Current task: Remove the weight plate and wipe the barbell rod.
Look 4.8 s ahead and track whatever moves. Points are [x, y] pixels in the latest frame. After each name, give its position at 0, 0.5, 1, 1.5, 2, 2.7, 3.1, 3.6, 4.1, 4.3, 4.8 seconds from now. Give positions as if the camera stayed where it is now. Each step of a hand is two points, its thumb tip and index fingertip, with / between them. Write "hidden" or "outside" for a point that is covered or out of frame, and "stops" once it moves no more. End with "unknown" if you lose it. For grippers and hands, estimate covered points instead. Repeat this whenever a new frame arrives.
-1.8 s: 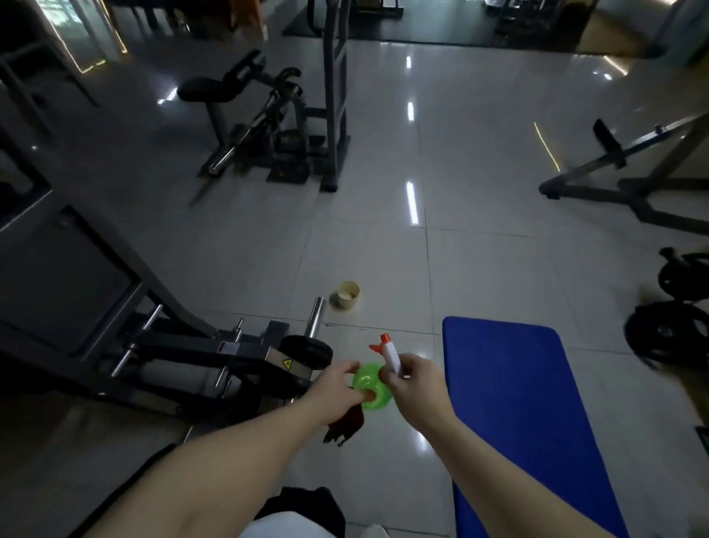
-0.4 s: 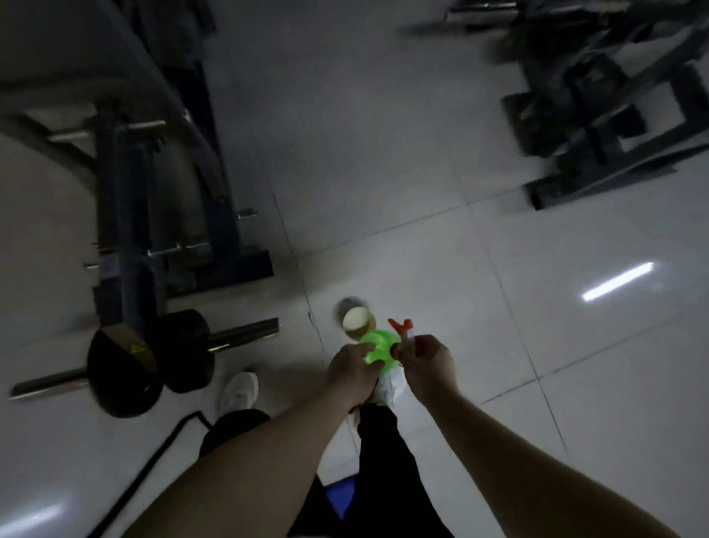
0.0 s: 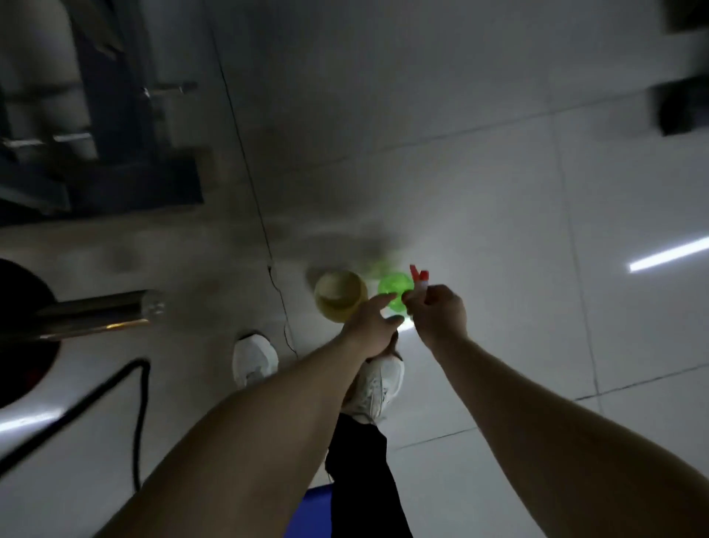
green spray bottle: [398, 289] [389, 277] [389, 277] [389, 277] [389, 277] [389, 277] [389, 277] [389, 277] [389, 277] [389, 277] hidden
dark red cloth: [391, 342] [369, 333] [36, 440] hidden hidden hidden hidden hidden hidden outside outside
left hand: [404, 319]/[397, 296] [380, 305]/[375, 296] [49, 289]/[58, 269] unknown
right hand: [419, 277]/[411, 306] [402, 299]/[405, 294] [186, 360]/[198, 384] unknown

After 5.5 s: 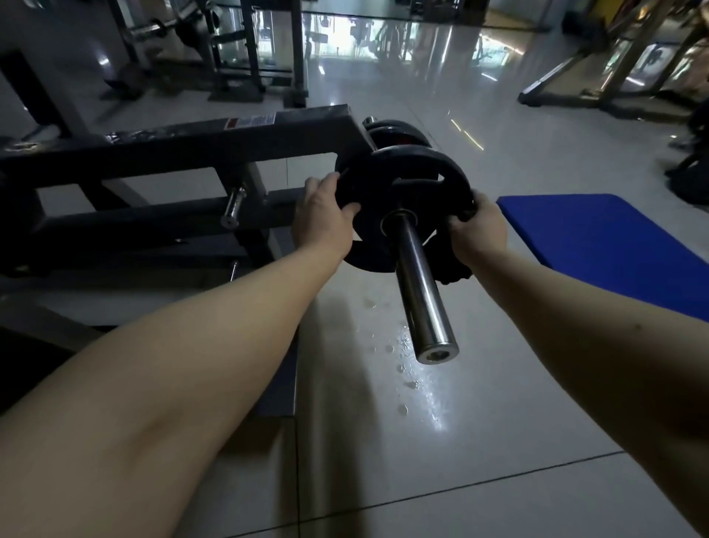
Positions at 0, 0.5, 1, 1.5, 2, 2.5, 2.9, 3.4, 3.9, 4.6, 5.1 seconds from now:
dark red cloth: [449, 264] [453, 272] [503, 354] [563, 537] outside outside outside [352, 481] [414, 329] [428, 303] [394, 233]
black weight plate: [403, 211] [400, 215] [413, 273] [431, 386] [335, 536] outside outside [315, 537] stops
left hand: [354, 200]/[343, 176] [345, 222]/[339, 191] [353, 296]/[348, 261] [351, 447]/[351, 399] outside outside outside/[244, 532] [306, 416]/[302, 414] [384, 313]/[374, 300] [420, 312]/[399, 321] [430, 328]/[424, 325]
right hand: [452, 215]/[460, 194] [438, 236]/[456, 213] [471, 306]/[495, 271] [510, 464]/[534, 406] outside outside/[383, 527] outside/[377, 513] [357, 438]/[335, 427] [469, 273]/[473, 216] [444, 292]/[433, 255] [393, 216]/[403, 203]

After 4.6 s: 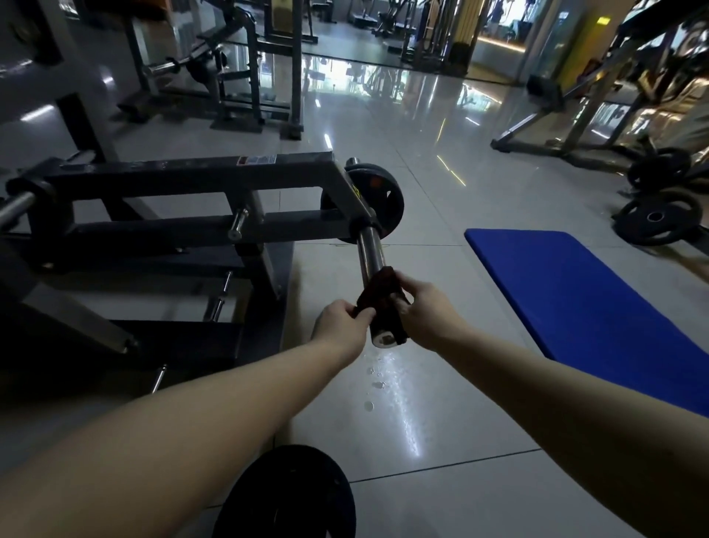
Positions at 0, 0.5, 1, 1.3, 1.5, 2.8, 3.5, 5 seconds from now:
dark red cloth: [383, 302] [365, 251] [382, 301] [360, 249] [372, 286] [364, 268] [405, 312] [382, 325]
left hand: [376, 307]/[362, 315] [383, 319]/[378, 316] [386, 316]/[383, 327] [383, 317]/[383, 314] [389, 317]/[386, 321] [377, 324]/[377, 323] [378, 275]/[369, 288] [404, 293]/[381, 312]
right hand: [395, 294]/[389, 267] [364, 237]/[374, 228] [376, 273]/[372, 257] [358, 239]/[370, 210] [369, 271]/[367, 255] [364, 262]/[366, 242] [399, 293]/[380, 277] [412, 325]/[389, 312]

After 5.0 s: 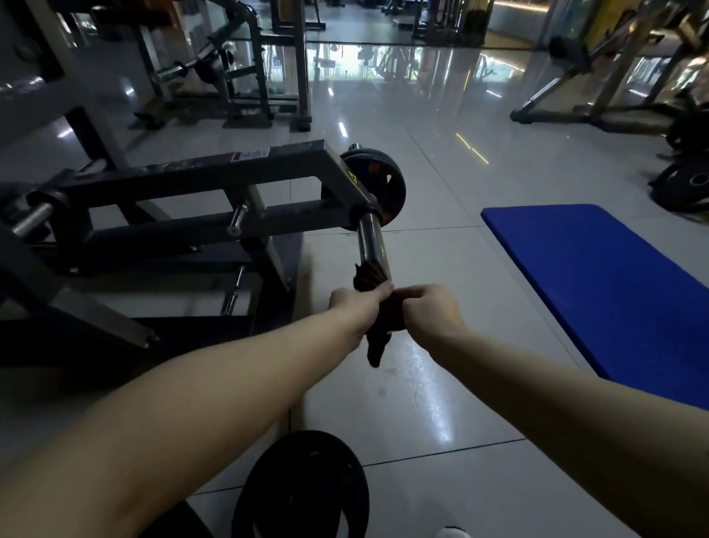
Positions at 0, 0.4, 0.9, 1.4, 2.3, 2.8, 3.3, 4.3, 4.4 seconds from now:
dark red cloth: [379, 313] [373, 293] [379, 235] [375, 282] [372, 324] [419, 294] [384, 306] [380, 283] [373, 256]
left hand: [398, 280]/[381, 300] [387, 272]/[365, 254] [382, 222]/[378, 211] [384, 267]/[376, 245] [381, 309]/[387, 291] [394, 289]/[397, 254] [381, 312]/[377, 302] stops
right hand: [408, 312]/[384, 300] [396, 305]/[382, 301] [392, 307]/[378, 287] [391, 307]/[381, 292] [395, 298]/[392, 311] [436, 280]/[429, 273] [391, 293]/[386, 278] [376, 273]/[373, 264] [371, 248]/[368, 243]

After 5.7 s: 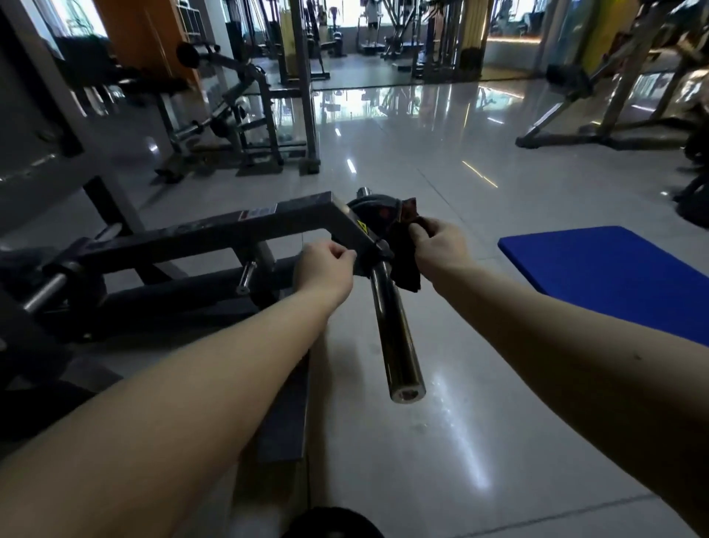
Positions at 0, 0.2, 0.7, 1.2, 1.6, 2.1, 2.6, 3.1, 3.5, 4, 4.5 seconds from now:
dark red cloth: [404, 246] [368, 216] [360, 235] [358, 226] [412, 287] [371, 253] [323, 194] [363, 273] [326, 432] outside outside
black weight plate: [332, 525] [332, 525] [332, 525] [332, 525] [332, 525] [332, 525] [332, 525] [332, 525] [332, 525] [332, 525] outside
left hand: [351, 248]/[353, 254] [327, 202]/[322, 197] [319, 200]/[314, 199] [319, 202]/[314, 205] [323, 204]/[317, 206] [323, 204]/[316, 206] [284, 209]/[283, 207] [318, 255]/[323, 238] [305, 407]/[292, 398] outside outside
right hand: [412, 225]/[402, 228] [377, 197]/[367, 195] [370, 227]/[350, 218] [364, 221]/[348, 219] [406, 258]/[399, 266] [380, 249]/[365, 238] [340, 204]/[324, 190] [352, 241]/[339, 229] [341, 404]/[326, 382] outside outside

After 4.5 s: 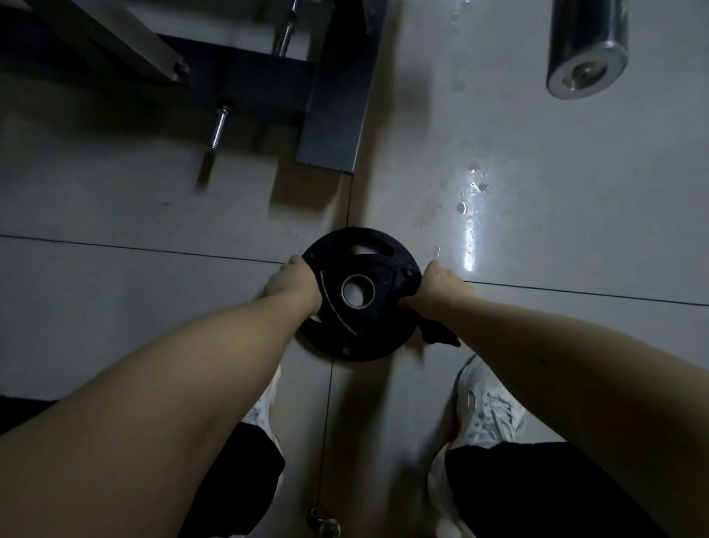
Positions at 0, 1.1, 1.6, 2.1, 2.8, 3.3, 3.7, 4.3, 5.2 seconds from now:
dark red cloth: [436, 329] [375, 271] [339, 221] [369, 228] [399, 216] [407, 265] [416, 330] [324, 286] [386, 291]
left hand: [305, 294]/[291, 269] [302, 290]/[296, 284] [298, 296]/[291, 296] [286, 300]/[288, 299] [299, 298]/[291, 294] [297, 292]/[287, 290] [299, 295]/[289, 292] [285, 298]/[288, 295] [308, 293]/[295, 283]
right hand: [397, 302]/[428, 282] [359, 311]/[348, 294] [349, 233]/[340, 217] [353, 271]/[338, 256] [374, 249]/[367, 244] [391, 296]/[384, 294] [381, 345]/[373, 325] [316, 325]/[309, 325] [369, 315]/[375, 306]

